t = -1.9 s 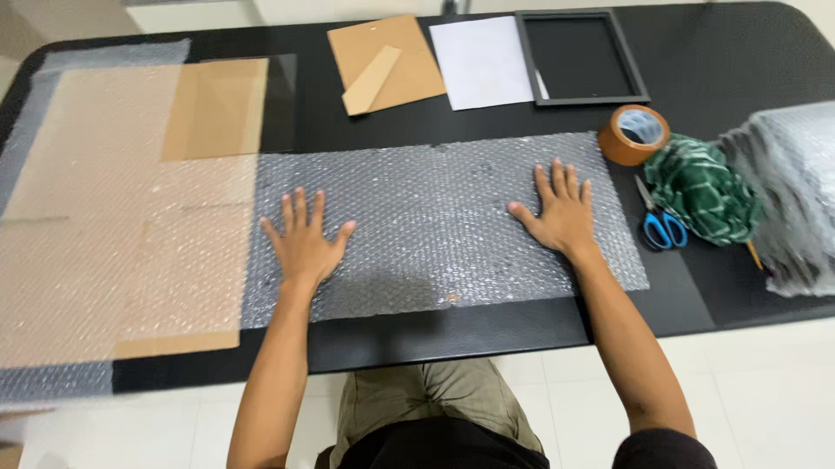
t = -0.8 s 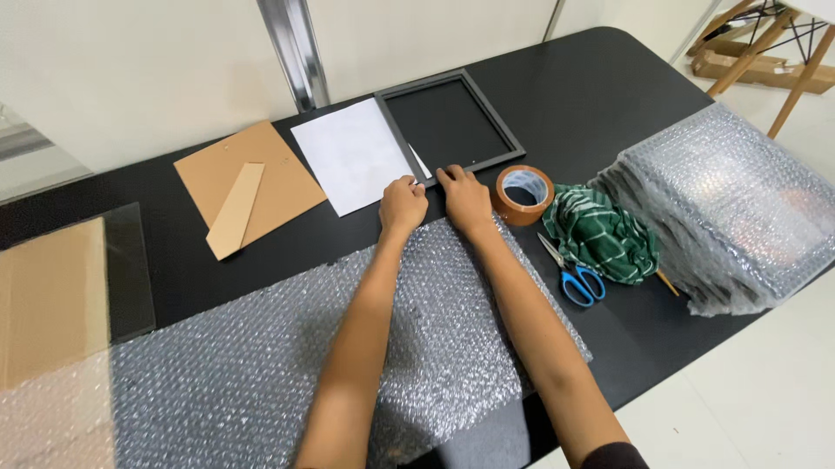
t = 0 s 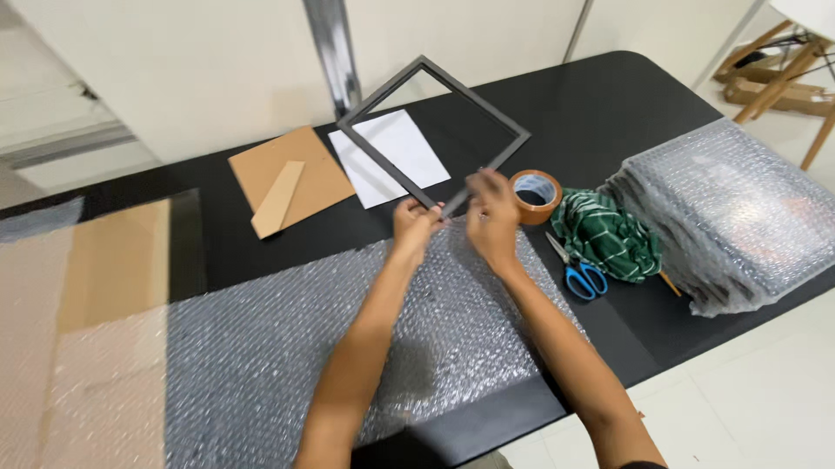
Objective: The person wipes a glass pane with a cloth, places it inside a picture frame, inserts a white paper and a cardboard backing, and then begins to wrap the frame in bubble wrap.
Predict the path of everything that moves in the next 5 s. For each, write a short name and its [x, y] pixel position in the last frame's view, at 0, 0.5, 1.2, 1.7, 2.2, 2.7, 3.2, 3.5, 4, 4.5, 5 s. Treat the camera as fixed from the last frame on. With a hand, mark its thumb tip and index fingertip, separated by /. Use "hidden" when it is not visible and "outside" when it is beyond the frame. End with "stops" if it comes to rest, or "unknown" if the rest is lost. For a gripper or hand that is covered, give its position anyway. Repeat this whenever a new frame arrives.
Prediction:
dark gray picture frame: [433, 134] [349, 236] [325, 328] [320, 332] [315, 331] [315, 335] [316, 335] [314, 336] [316, 331] [310, 331] [305, 338]
long bubble wrap strip: [320, 362] [320, 362] [320, 362] [320, 362] [320, 362] [320, 362] [303, 342] [274, 375] [277, 359] [268, 364] [277, 357]
left hand: [442, 210]/[426, 202] [242, 329]/[229, 334] [238, 339]/[229, 327] [235, 342]/[224, 333] [231, 344]/[220, 336] [233, 346]/[215, 335] [235, 343]/[220, 339] [226, 344]/[213, 340] [233, 340]/[218, 336] [228, 342]/[214, 338] [226, 341]/[210, 338]
right hand: [470, 207]/[453, 192] [438, 245]/[438, 232] [404, 303]/[408, 291] [392, 312]/[396, 298] [389, 311]/[392, 297] [412, 295]/[421, 283] [512, 294]/[523, 292] [392, 307]/[398, 281] [262, 403]/[231, 357] [237, 407]/[203, 375] [254, 401]/[229, 370]

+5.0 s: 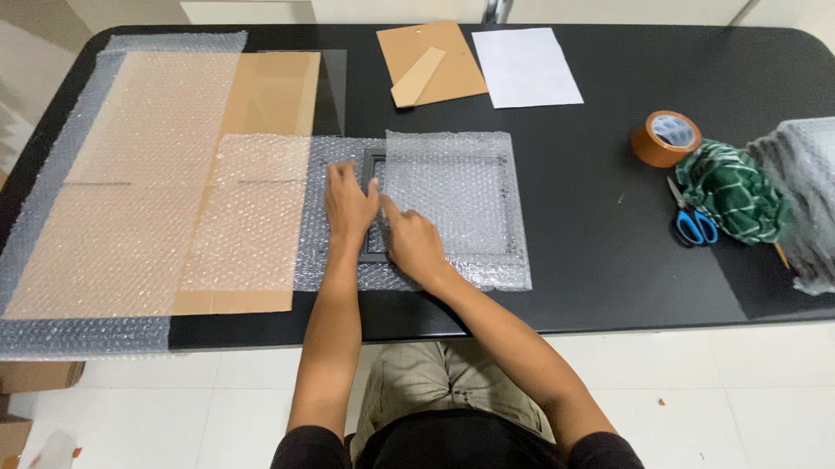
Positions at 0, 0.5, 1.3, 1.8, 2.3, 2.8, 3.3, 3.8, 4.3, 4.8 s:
long bubble wrap strip: [414, 211] [440, 217] [433, 207] stops
clear glass pane: [300, 94] [300, 94] [300, 94] [300, 94] [300, 94] [300, 94] [305, 86] [353, 91] [493, 187] [573, 214]
left hand: [373, 184]/[361, 178] [547, 196]/[545, 185] [373, 192]/[362, 186] [372, 194]/[364, 190] [368, 186]/[360, 185] [278, 137]/[263, 130] [265, 112]/[252, 106] [303, 125]/[299, 120] [447, 219]/[444, 199] [513, 244]/[508, 227]
right hand: [396, 235]/[382, 202] [662, 202]/[679, 165] [506, 197]/[518, 187] [514, 198]/[519, 186] [526, 184]/[519, 182] [364, 123]/[361, 117] [350, 115]/[357, 111] [404, 126]/[406, 118] [549, 237]/[552, 222] [676, 206]/[682, 203]

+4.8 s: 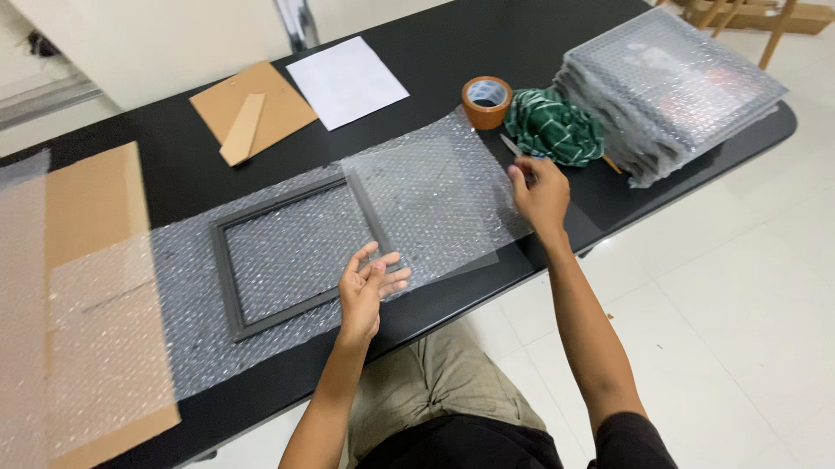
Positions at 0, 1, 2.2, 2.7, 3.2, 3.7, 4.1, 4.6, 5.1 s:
clear glass pane: [424, 211] [447, 196] [272, 260] [272, 232] [359, 220] [332, 222] [338, 221] [352, 226] [321, 231]
green plaid cloth: [555, 126] [509, 145] [240, 190] [301, 265] [377, 173] [432, 183] [434, 178] [315, 199] [370, 183]
left hand: [380, 263]/[374, 246] [412, 251]/[404, 235] [265, 324]/[260, 305] [268, 304]/[257, 285] [314, 279]/[314, 257] [253, 275]/[290, 240] [314, 267]/[294, 238] [316, 267]/[299, 239] [287, 266]/[267, 240]
right hand: [507, 167]/[512, 162] [541, 174]/[539, 142] [261, 257]/[228, 230] [294, 301]/[294, 271] [383, 205]/[381, 169] [411, 184]/[417, 179] [415, 184]/[427, 169] [332, 221]/[314, 204] [374, 224]/[350, 203]

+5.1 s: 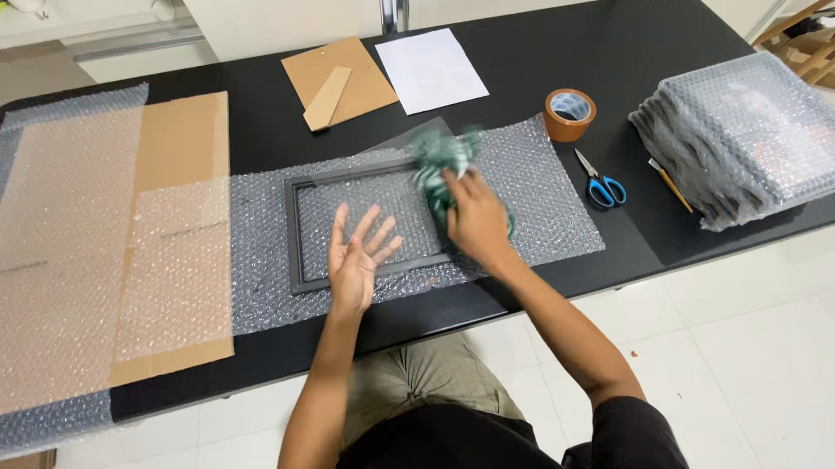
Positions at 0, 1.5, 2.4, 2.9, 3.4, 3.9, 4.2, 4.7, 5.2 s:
clear glass pane: [398, 208] [444, 194] [548, 188] [457, 192] [358, 199] [360, 203] [370, 212] stops
green plaid cloth: [447, 172] [421, 208] [643, 165] [649, 174] stops
left hand: [359, 235]/[343, 206] [395, 220]/[382, 194] [490, 188]/[488, 160] [386, 205]/[385, 173] [285, 228]/[280, 196] [279, 218]/[280, 198] [295, 224]/[302, 210] [305, 228]/[302, 213] [288, 228]/[291, 211]
right hand: [448, 212]/[430, 187] [435, 245]/[414, 218] [644, 154]/[648, 143] [536, 173]/[527, 161] [435, 167]/[436, 166] [426, 177]/[425, 174] [432, 181]/[432, 178] [432, 182]/[432, 180] [433, 180]/[426, 179]

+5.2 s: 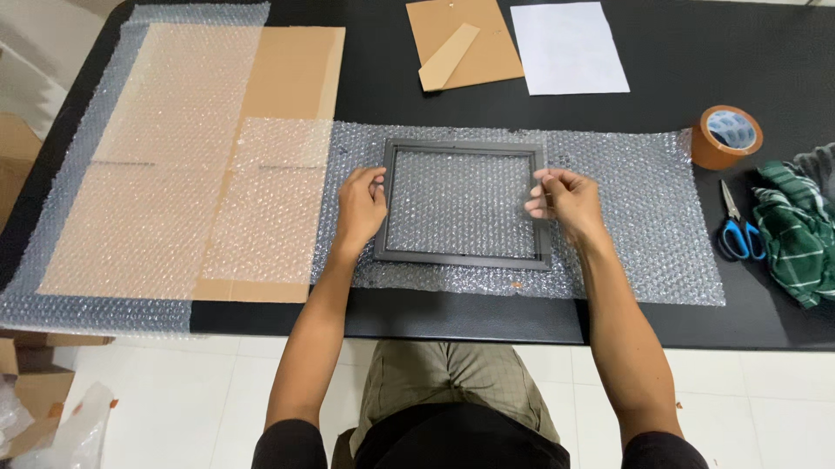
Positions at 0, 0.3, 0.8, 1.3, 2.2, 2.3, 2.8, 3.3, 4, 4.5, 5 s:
left hand: [378, 190]/[385, 173] [380, 190]/[388, 175] [381, 191]/[389, 178] [379, 191]/[387, 179] [387, 193]/[389, 179] [385, 191]/[389, 178] [386, 193]/[391, 180] [460, 262]/[460, 259] [467, 266]/[459, 259] [469, 266]/[461, 259] [450, 257]/[448, 238]
right hand: [545, 178]/[535, 175] [546, 178]/[536, 173] [546, 178]/[536, 174] [540, 180]/[537, 175] [534, 191]/[539, 183] [534, 190]/[540, 181] [532, 194]/[538, 187] [540, 183]/[536, 175] stops

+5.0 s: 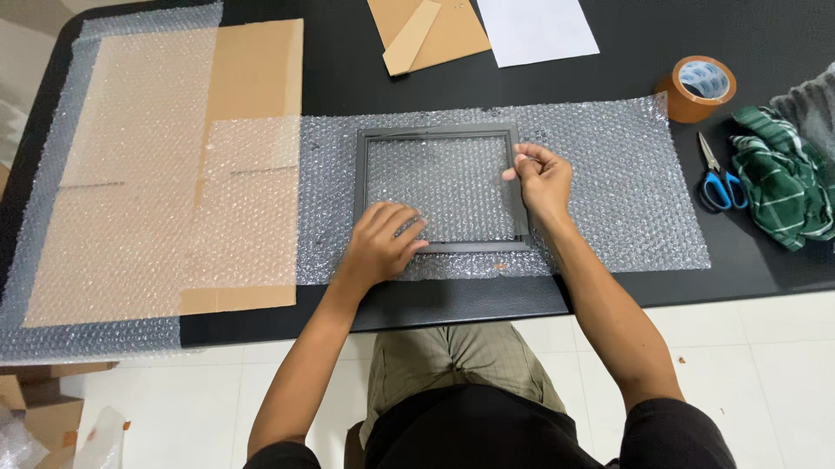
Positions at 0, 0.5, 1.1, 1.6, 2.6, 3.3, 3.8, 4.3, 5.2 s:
left hand: [431, 243]/[428, 224] [429, 237]/[424, 232] [431, 230]/[426, 229] [425, 225]/[424, 225] [423, 227]/[419, 221] [418, 223]/[415, 211] [497, 203]/[497, 178] [501, 207]/[506, 175] [526, 249]/[518, 183]
right hand: [518, 160]/[512, 147] [520, 167]/[513, 158] [512, 168]/[508, 162] [508, 167]/[509, 162] [503, 175]/[507, 159] [519, 171]/[510, 157] [527, 170]/[515, 153] [519, 170]/[518, 152] [514, 170]/[511, 154]

